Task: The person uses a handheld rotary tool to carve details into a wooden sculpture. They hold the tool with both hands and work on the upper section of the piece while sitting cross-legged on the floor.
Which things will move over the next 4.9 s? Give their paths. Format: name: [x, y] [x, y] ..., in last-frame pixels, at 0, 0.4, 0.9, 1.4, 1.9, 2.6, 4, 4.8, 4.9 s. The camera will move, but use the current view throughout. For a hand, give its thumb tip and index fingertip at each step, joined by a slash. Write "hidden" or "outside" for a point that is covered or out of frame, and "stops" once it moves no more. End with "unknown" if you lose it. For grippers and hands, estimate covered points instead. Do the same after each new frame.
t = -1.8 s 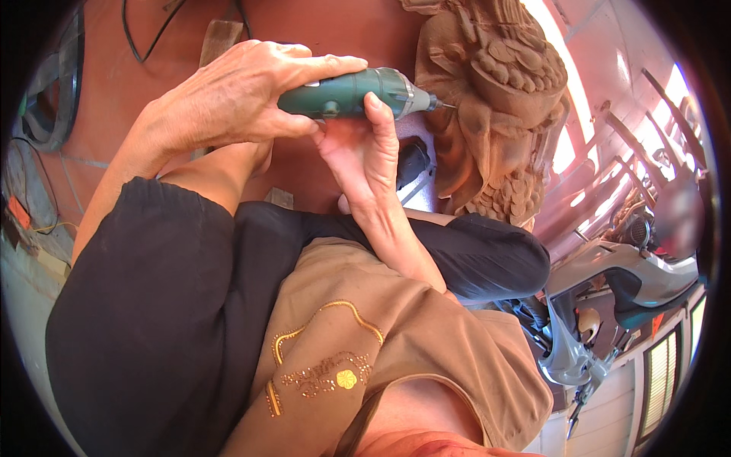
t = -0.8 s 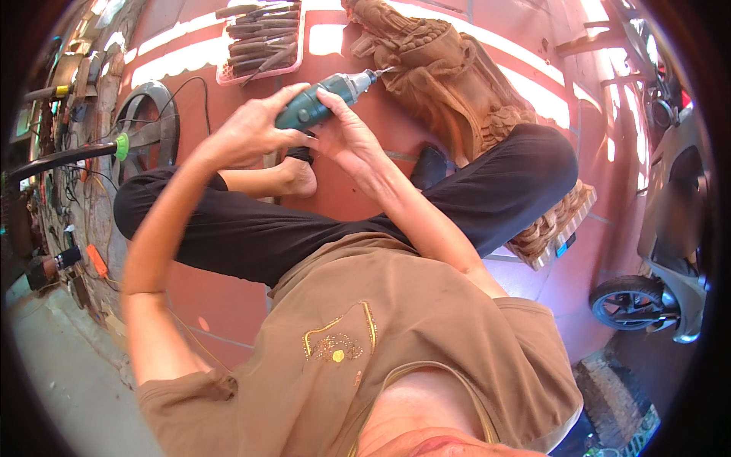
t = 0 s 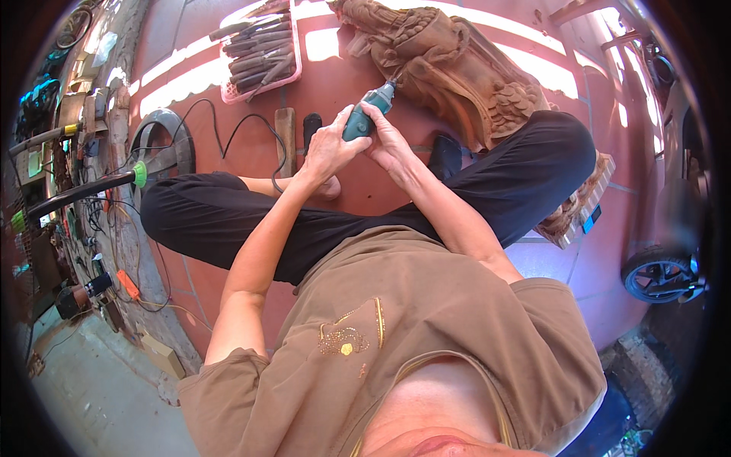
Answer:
teal corded rotary tool: [368, 112] [370, 110] [370, 114] [374, 120] [375, 117] [375, 125] [378, 118] [373, 113] [373, 114]
right hand: [364, 103]/[355, 106] [366, 101]/[357, 104] [367, 105]/[360, 109] [371, 110]/[362, 115] [370, 109]/[363, 113] [370, 115]/[362, 120] [373, 109]/[367, 111] stops

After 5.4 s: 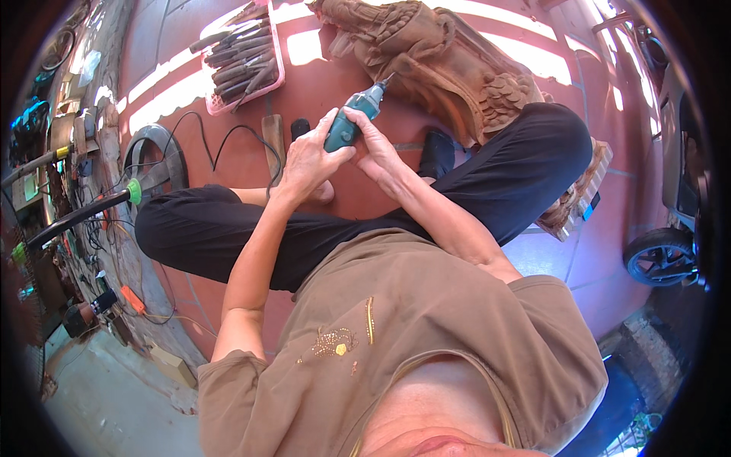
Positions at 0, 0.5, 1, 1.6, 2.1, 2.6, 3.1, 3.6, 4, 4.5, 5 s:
teal corded rotary tool: [353, 118] [335, 70] [351, 57] [360, 54] [360, 55] [362, 55] [359, 57] [357, 61] stops
left hand: [352, 150]/[334, 108] [315, 107]/[319, 51] [327, 87]/[340, 38] [338, 81]/[350, 33] [338, 80]/[349, 34] [339, 80]/[351, 35] [336, 85]/[346, 39] [335, 89]/[345, 42] [333, 92]/[341, 47] [331, 95]/[340, 50] [331, 88]/[341, 45]
right hand: [349, 110]/[341, 112] [337, 57]/[319, 68] [358, 44]/[338, 52] [365, 41]/[344, 47] [364, 43]/[345, 49] [366, 43]/[346, 47] [361, 47]/[343, 52] [360, 50]/[340, 56] stops

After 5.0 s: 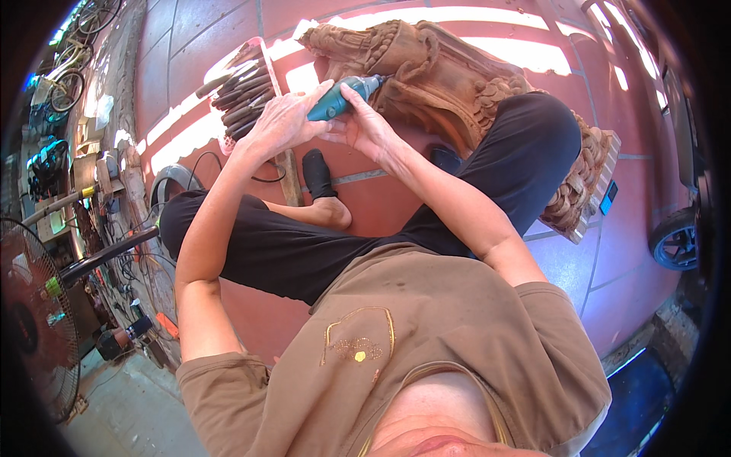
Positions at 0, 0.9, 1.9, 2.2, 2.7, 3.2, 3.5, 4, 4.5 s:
teal corded rotary tool: [343, 97] [348, 86] [344, 95] [343, 97] [342, 99] [346, 88] [350, 83] [351, 82] [347, 88]
left hand: [325, 124]/[328, 80] [331, 113]/[336, 68] [329, 123]/[330, 79] [327, 126]/[329, 82] [325, 125]/[328, 81] [327, 115]/[332, 69] [330, 107]/[337, 63] [329, 107]/[338, 63] [330, 116]/[333, 71]
right hand: [344, 86]/[327, 94] [351, 74]/[333, 80] [346, 83]/[330, 91] [344, 86]/[329, 95] [344, 87]/[328, 95] [350, 76]/[331, 82] [353, 70]/[334, 76] [355, 69]/[336, 75] [350, 75]/[332, 81]

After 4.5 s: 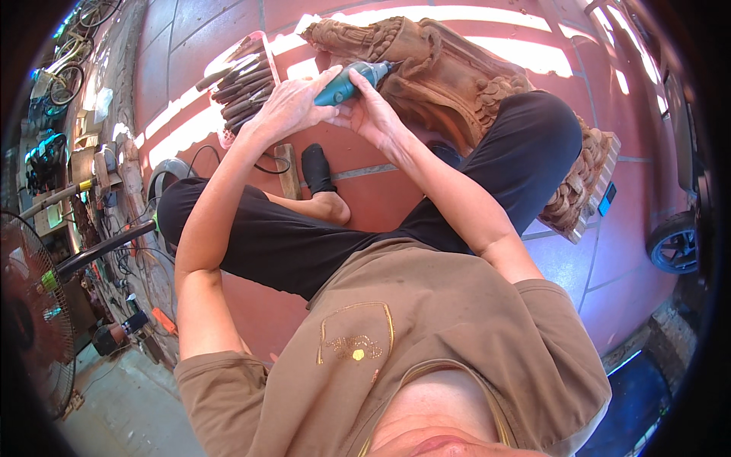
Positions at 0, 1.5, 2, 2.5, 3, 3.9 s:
teal corded rotary tool: [349, 83] [347, 90] [346, 92] [345, 94] [346, 97] [370, 69]
left hand: [332, 111]/[336, 66] [328, 118]/[332, 74] [329, 120]/[331, 77] [328, 119]/[330, 78] [330, 127]/[334, 79] [353, 93]/[363, 49]
right hand: [354, 71]/[335, 76] [348, 79]/[331, 86] [347, 81]/[331, 88] [347, 83]/[330, 90] [352, 85]/[333, 93] [379, 54]/[355, 57]

